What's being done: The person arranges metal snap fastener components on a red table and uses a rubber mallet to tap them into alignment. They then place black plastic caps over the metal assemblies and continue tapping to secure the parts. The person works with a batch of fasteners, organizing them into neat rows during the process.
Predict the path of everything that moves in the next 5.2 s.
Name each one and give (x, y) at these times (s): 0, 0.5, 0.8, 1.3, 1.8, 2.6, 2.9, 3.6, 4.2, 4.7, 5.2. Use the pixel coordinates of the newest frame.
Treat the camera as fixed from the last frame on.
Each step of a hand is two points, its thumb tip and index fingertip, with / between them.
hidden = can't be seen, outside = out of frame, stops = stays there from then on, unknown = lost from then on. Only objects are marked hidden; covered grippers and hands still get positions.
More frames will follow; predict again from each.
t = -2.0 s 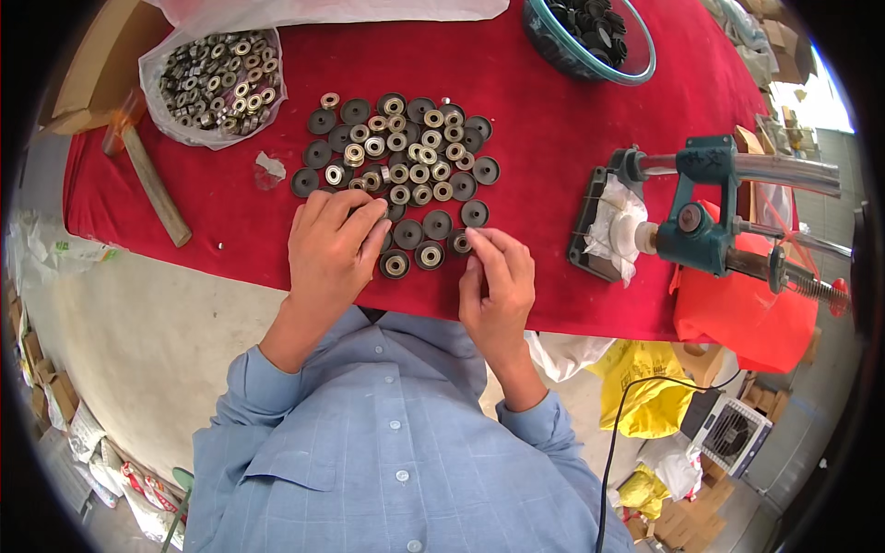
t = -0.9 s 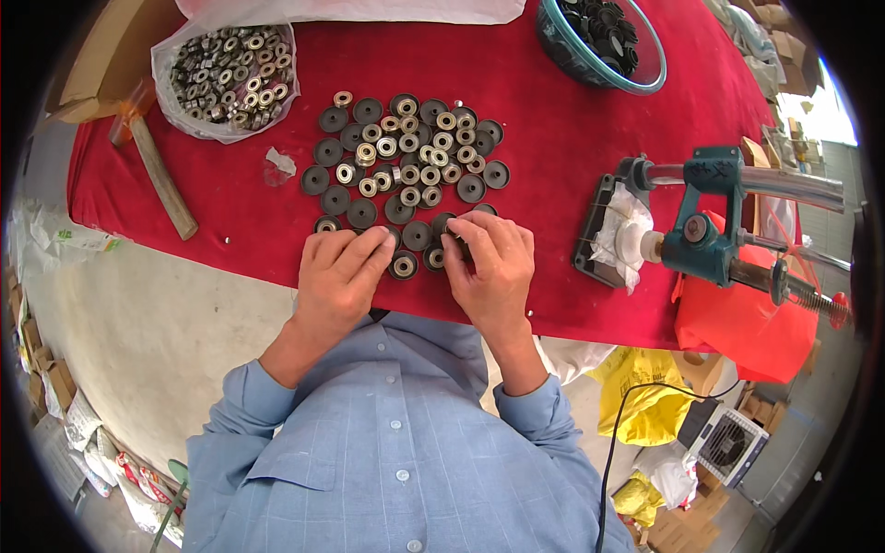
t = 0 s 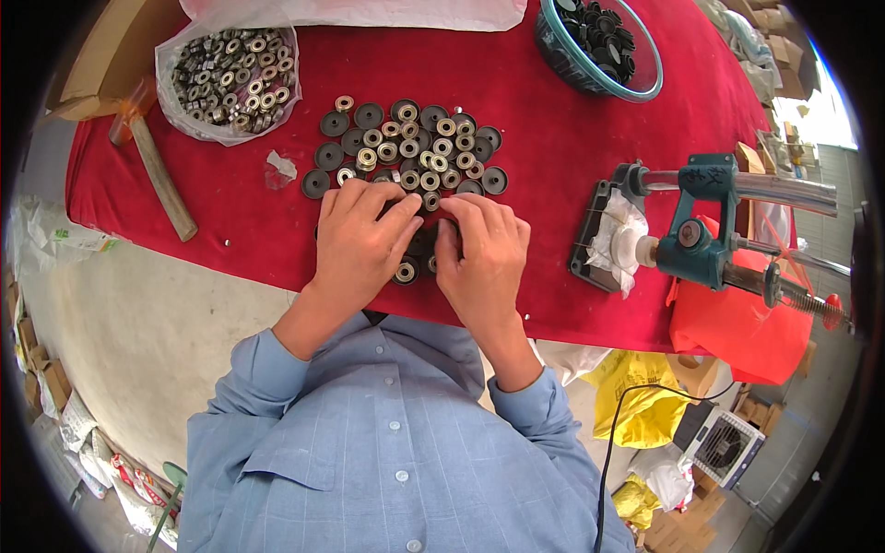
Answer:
silver metal ring: (413, 202) (410, 216) (417, 237) (416, 238) (414, 240) (387, 248) stops
silver metal ring: (431, 200) (431, 201) (435, 200) (500, 229) (479, 220) hidden hidden hidden hidden hidden hidden
silver metal ring: (430, 181) (430, 181) (430, 181) (430, 181) (430, 181) (430, 181) (427, 183) (424, 207) stops
silver metal ring: (367, 193) (367, 193) (367, 193) (367, 193) (367, 193) (371, 192) (373, 190) (361, 210) (356, 211) (349, 214) (343, 217)
left hand: (407, 224)/(414, 200) (402, 229)/(403, 211) (410, 253)/(408, 239) (419, 266)/(420, 242) (404, 279)/(418, 242) (362, 216)/(360, 188) (373, 207)/(368, 185) (356, 223)/(358, 195) (348, 223)/(356, 198) (340, 227)/(361, 202) (334, 232)/(344, 203)
right hand: (442, 226)/(447, 203) (425, 214)/(434, 189) (429, 212)/(440, 192) (495, 239)/(507, 221) (479, 236)/(481, 220) (428, 205)/(441, 183) (419, 196)/(433, 179) (426, 222)/(428, 210) (438, 249)/(428, 214) (446, 186)/(448, 164) (448, 192)/(448, 173)

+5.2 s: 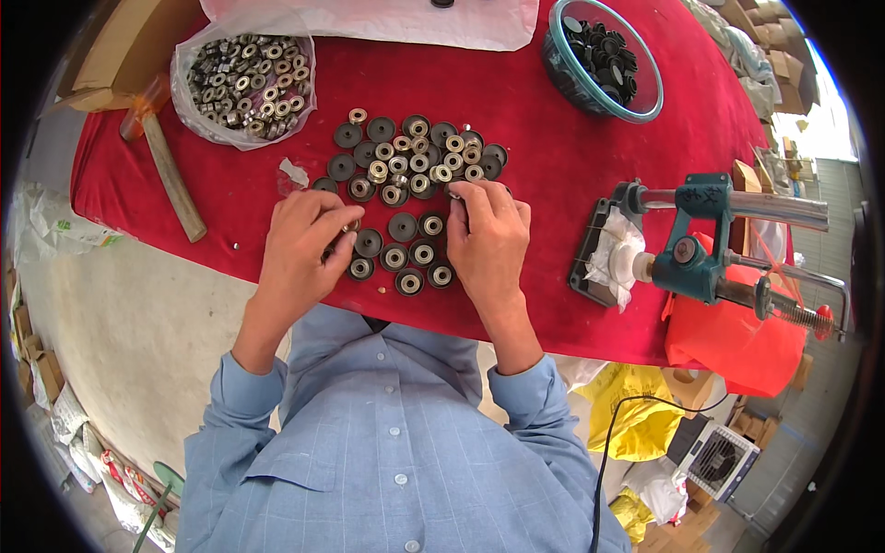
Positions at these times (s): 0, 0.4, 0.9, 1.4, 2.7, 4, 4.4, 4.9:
silver metal ring: (353, 225) (376, 240) (373, 241) (373, 240) hidden hidden (372, 240) (372, 240)
silver metal ring: (454, 191) (404, 221) (403, 225) (404, 229) stops
silver metal ring: (482, 186) (482, 186) (482, 186) (482, 186) (482, 186) (488, 206) (479, 207) (473, 214)
silver metal ring: hidden hidden hidden hidden hidden (395, 204) (307, 202) (335, 219)
left hand: (344, 239)/(355, 211) (371, 261)/(377, 242) (364, 282)/(369, 241) (366, 283)/(369, 238) (370, 244)/(373, 212) (392, 212)/(396, 198) (305, 207)/(300, 197) (332, 221)/(333, 211)
right hand: (456, 205)/(457, 187) (412, 242)/(408, 219) (407, 247)/(401, 224) (413, 264)/(403, 234) (427, 243)/(414, 224) (491, 217)/(494, 205) (484, 227)/(480, 208) (481, 240)/(475, 215)

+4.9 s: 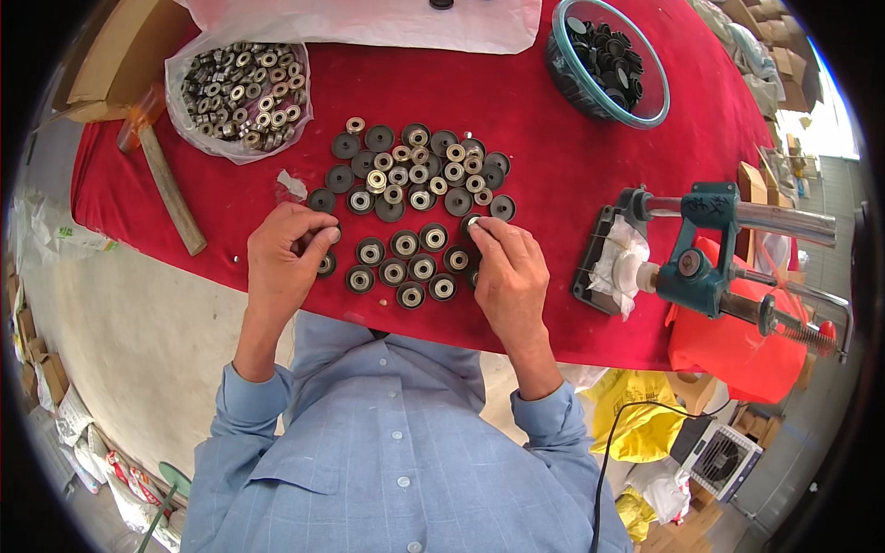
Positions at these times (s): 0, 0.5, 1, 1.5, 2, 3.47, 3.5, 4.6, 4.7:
silver metal ring: hidden hidden hidden hidden (422, 199) (397, 195) (397, 195) (395, 211) (394, 212)
left hand: (331, 232)/(332, 222) (326, 231)/(324, 214) (316, 227)/(304, 219) (317, 225)/(299, 224) (323, 204)/(321, 187) (358, 237)/(369, 201) (359, 237)/(369, 201) (383, 198)/(383, 180) (384, 195)/(382, 181)
right hand: (483, 249)/(476, 225) (479, 253)/(475, 230) (478, 251)/(472, 229) (477, 253)/(469, 228) (518, 250)/(507, 225) (412, 209)/(410, 191) (402, 208)/(402, 189) (415, 245)/(400, 210) (435, 230)/(426, 199)

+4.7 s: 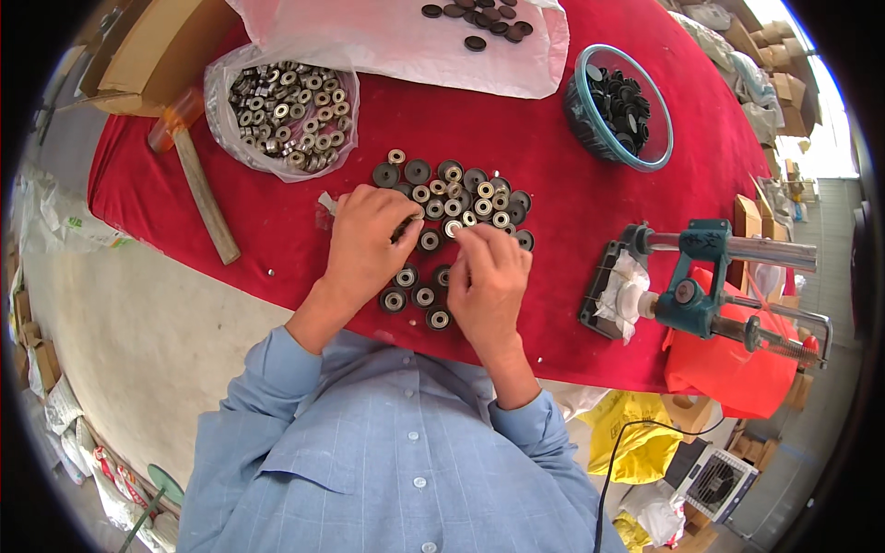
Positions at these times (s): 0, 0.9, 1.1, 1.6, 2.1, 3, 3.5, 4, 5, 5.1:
silver metal ring: (418, 218) (372, 237) (369, 236) (370, 239) (369, 237) hidden hidden hidden hidden hidden
silver metal ring: (469, 218) (469, 218) (469, 218) (469, 218) (472, 224) (484, 236) (486, 238) stops
silver metal ring: hidden hidden hidden hidden hidden hidden (496, 223) (493, 221) (528, 247) (517, 243)
left hand: (415, 224)/(415, 211) (368, 256)/(372, 235) (363, 269)/(369, 234) (362, 276)/(369, 236) (365, 276)/(370, 235) unknown
right hand: (460, 259)/(454, 230) (455, 255)/(452, 226) (461, 259)/(456, 225) (451, 259)/(453, 226) (477, 242)/(478, 217) (483, 251)/(487, 236) (493, 269)/(492, 240) (493, 230)/(495, 213) (522, 256)/(532, 241) (517, 254)/(525, 240)

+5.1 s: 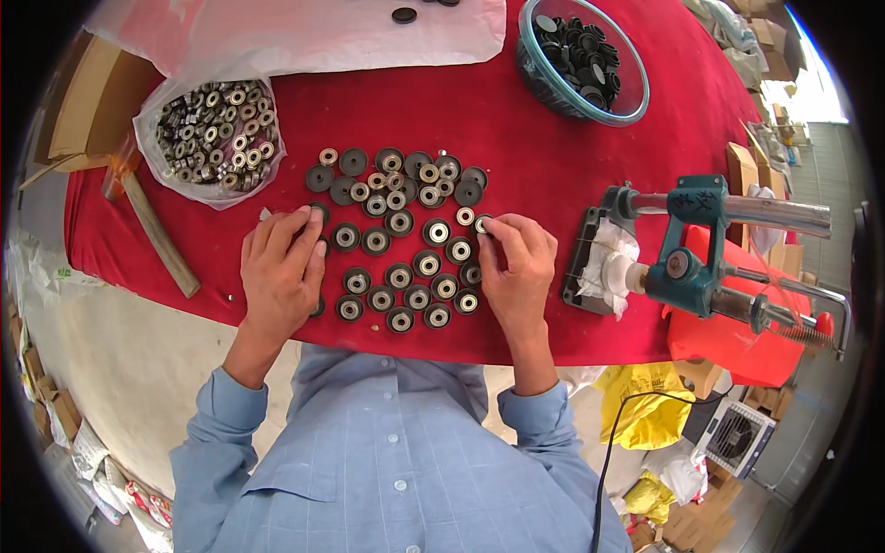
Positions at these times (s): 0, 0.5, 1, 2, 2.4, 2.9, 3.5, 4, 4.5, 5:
silver metal ring: (483, 224) (484, 234) hidden hidden hidden hidden hidden (460, 213) stops
silver metal ring: hidden hidden hidden (447, 186) (447, 186) (447, 186) (449, 186) (478, 178) stops
right hand: (484, 236)/(489, 220) (490, 256)/(485, 229) (466, 224)/(472, 206) (457, 220)/(464, 205) (469, 245)/(461, 217) (470, 246)/(463, 214) (451, 198)/(451, 177) (481, 189)/(484, 169) (496, 211)/(481, 178) (492, 211)/(480, 172)

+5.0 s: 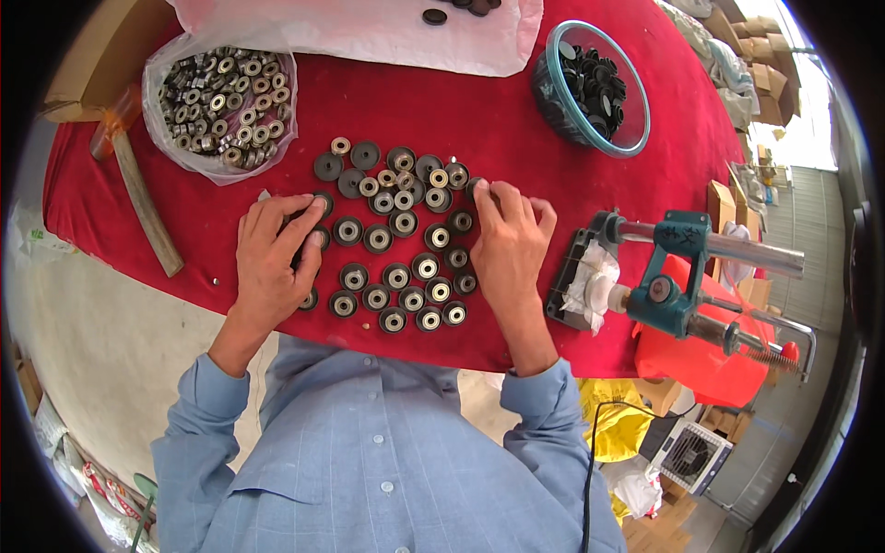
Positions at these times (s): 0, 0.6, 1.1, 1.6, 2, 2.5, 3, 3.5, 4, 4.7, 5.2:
silver metal ring: (340, 145) (340, 145) (344, 147) (302, 178) (324, 165) (330, 165) (329, 165) hidden hidden hidden hidden
left hand: (311, 239)/(322, 203) (319, 199)/(323, 169) (331, 155)/(338, 137) (299, 189)/(300, 167) (318, 177)/(321, 157) (324, 194)/(331, 169) (323, 189)/(332, 164) (381, 173)/(408, 156) (391, 168)/(403, 151) (351, 161)/(357, 148) (342, 181)/(369, 160)
right hand: (489, 222)/(484, 182) (485, 224)/(482, 184) (475, 198)/(477, 164) (457, 184)/(456, 169) (464, 213)/(458, 175) (467, 194)/(463, 163) (448, 189)/(434, 173) (427, 176)/(426, 166) (438, 198)/(430, 172) (432, 189)/(424, 170) (439, 187)/(426, 165)

